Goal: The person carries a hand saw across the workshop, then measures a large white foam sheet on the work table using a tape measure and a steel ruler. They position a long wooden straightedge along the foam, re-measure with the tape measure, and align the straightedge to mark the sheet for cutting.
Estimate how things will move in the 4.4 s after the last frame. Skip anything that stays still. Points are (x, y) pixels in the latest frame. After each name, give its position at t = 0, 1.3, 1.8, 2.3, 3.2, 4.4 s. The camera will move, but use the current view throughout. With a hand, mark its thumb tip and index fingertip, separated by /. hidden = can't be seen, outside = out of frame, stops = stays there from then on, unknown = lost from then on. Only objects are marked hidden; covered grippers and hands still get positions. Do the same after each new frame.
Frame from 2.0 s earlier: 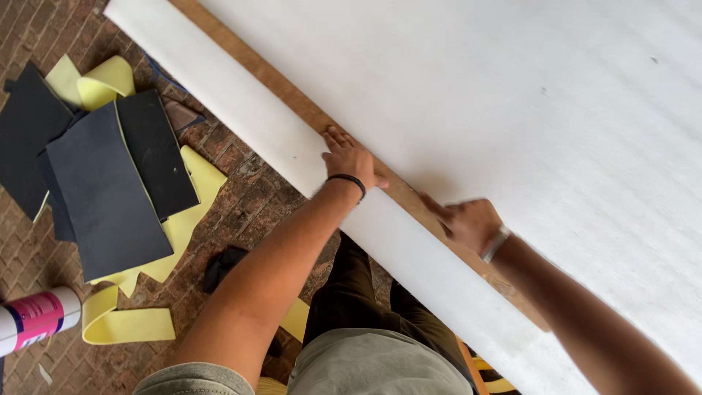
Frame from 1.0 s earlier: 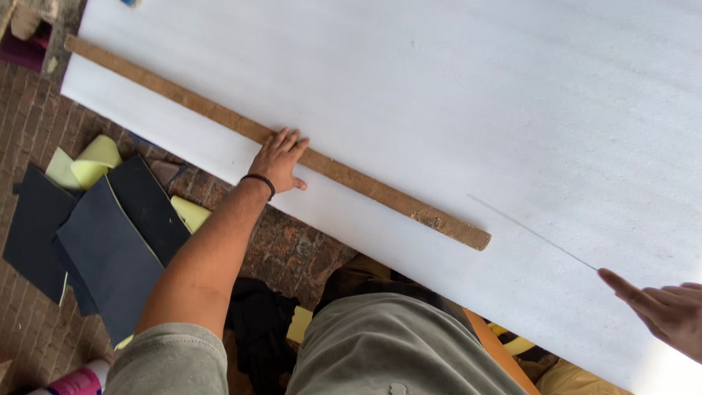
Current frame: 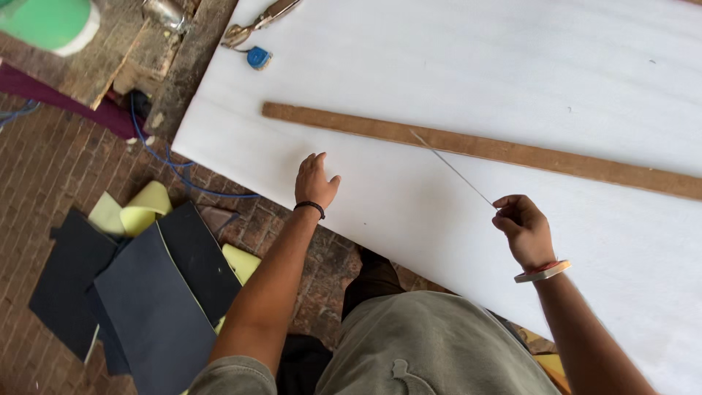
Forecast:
steel ruler: (463, 179) (354, 161) (342, 169) (520, 307) (323, 155) (378, 166)
blue tape measure: (259, 57) (278, 70) (274, 170) (262, 152) (245, 154) (189, 118)
left hand: (341, 176)/(326, 151) (293, 93)/(307, 81) (289, 179)/(314, 173) (286, 165)/(289, 167) (274, 168)/(275, 168) (220, 129)/(221, 129)
right hand: (492, 222)/(492, 211) (321, 198)/(333, 191) (308, 191)/(308, 200) (466, 278)/(463, 275) (316, 182)/(324, 189) (360, 195)/(365, 199)

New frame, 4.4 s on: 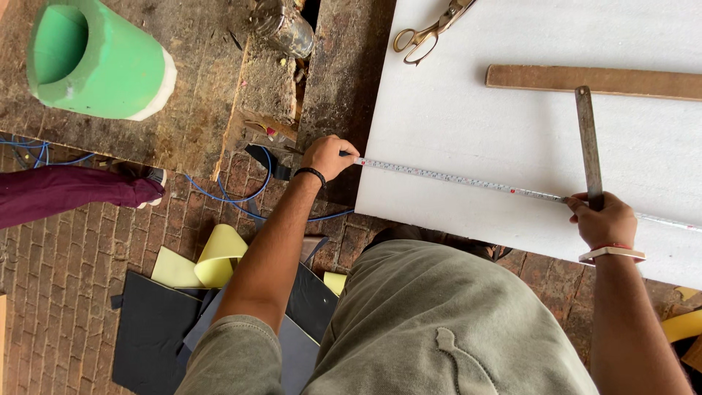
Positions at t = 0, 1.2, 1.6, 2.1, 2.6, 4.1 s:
steel ruler: (590, 157) (581, 166) (564, 167) outside outside outside
blue tape measure: (343, 156) (406, 176) (528, 201) (507, 190) (504, 188) (685, 213)
left hand: (357, 157)/(355, 156) (414, 177)/(411, 176) (530, 205)/(530, 199) (508, 194)/(501, 190) (500, 195)/(493, 193) outside/(688, 216)
right hand: (570, 197)/(573, 200) (557, 205)/(567, 208) (545, 202)/(554, 209) outside outside outside

